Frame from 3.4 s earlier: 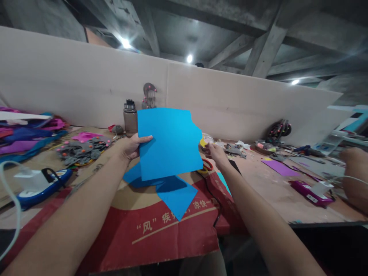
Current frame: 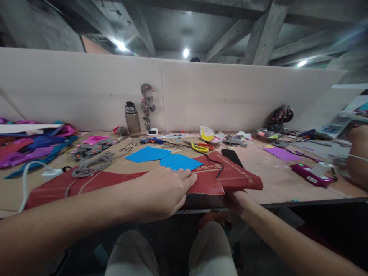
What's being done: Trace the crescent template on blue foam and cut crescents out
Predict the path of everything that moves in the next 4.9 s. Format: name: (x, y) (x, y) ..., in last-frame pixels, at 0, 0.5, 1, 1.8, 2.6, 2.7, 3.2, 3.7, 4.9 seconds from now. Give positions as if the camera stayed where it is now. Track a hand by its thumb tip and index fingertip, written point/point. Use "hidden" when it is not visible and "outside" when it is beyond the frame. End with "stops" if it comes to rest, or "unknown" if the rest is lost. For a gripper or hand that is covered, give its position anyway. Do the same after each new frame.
angular blue foam piece: (147, 155) (147, 155) (147, 155) (153, 168) (165, 140) (163, 143) (153, 139) stops
arch-shaped blue foam piece: (181, 163) (181, 163) (181, 163) (181, 163) (181, 163) (181, 163) (181, 163) (181, 163) (181, 170)
red and tan printed cardboard mat: (152, 173) (153, 186) stops
left hand: (186, 193)/(196, 180) (191, 224)/(199, 200) (195, 195)/(195, 189) (158, 163)/(153, 155) (148, 135)/(157, 139) (159, 143)/(159, 140) (148, 141)/(146, 138) (150, 140)/(148, 138) (145, 139)/(144, 136)

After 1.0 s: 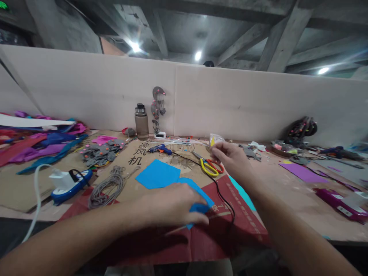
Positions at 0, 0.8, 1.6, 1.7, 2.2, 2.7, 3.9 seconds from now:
scissors with yellow and red handles: (208, 165) (208, 165) (208, 165) (208, 165) (205, 163) (205, 158) (210, 160)
angular blue foam piece: (157, 175) (159, 177) (174, 149) (172, 151) (160, 145) stops
arch-shaped blue foam piece: (197, 195) (197, 195) (197, 195) (197, 195) (197, 195) (197, 195) (191, 188)
left hand: (206, 221)/(206, 211) (164, 171)/(159, 162) (157, 141)/(165, 146) (167, 151)/(167, 147) (156, 147)/(154, 143) (157, 146)/(156, 143) (153, 145)/(151, 141)
right hand: (210, 149)/(211, 155) (174, 169)/(174, 162) (184, 154)/(186, 154) (184, 152)/(185, 154) (202, 169)/(204, 160) (202, 154)/(202, 152) (189, 185)/(182, 172)

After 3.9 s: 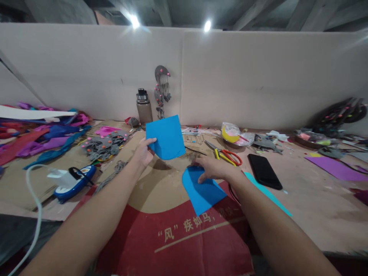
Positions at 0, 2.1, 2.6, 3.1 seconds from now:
scissors with yellow and red handles: (224, 155) hidden (211, 144) hidden
angular blue foam piece: (166, 138) (185, 140) (172, 136) (165, 128)
left hand: (158, 139)/(156, 134) (169, 139)/(173, 139) (172, 139)/(168, 134) (166, 136)/(164, 133)

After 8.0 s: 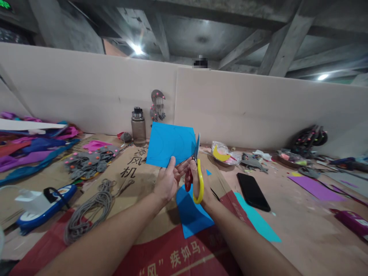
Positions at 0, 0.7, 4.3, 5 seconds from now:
angular blue foam piece: (171, 146) (170, 145) (160, 147) (162, 147)
left hand: (174, 156)/(182, 151) (174, 155)/(184, 154) (176, 153)/(173, 153) (177, 156)/(175, 156)

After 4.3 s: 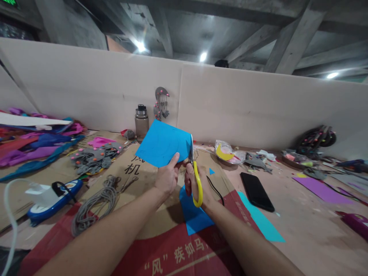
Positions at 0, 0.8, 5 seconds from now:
left hand: (180, 151)/(177, 151) (181, 154)/(179, 153) (177, 150)/(170, 144)

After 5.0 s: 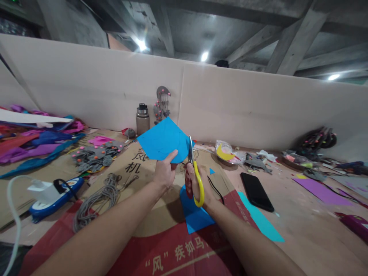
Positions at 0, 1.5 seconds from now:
left hand: (178, 149)/(171, 143) (184, 151)/(178, 152)

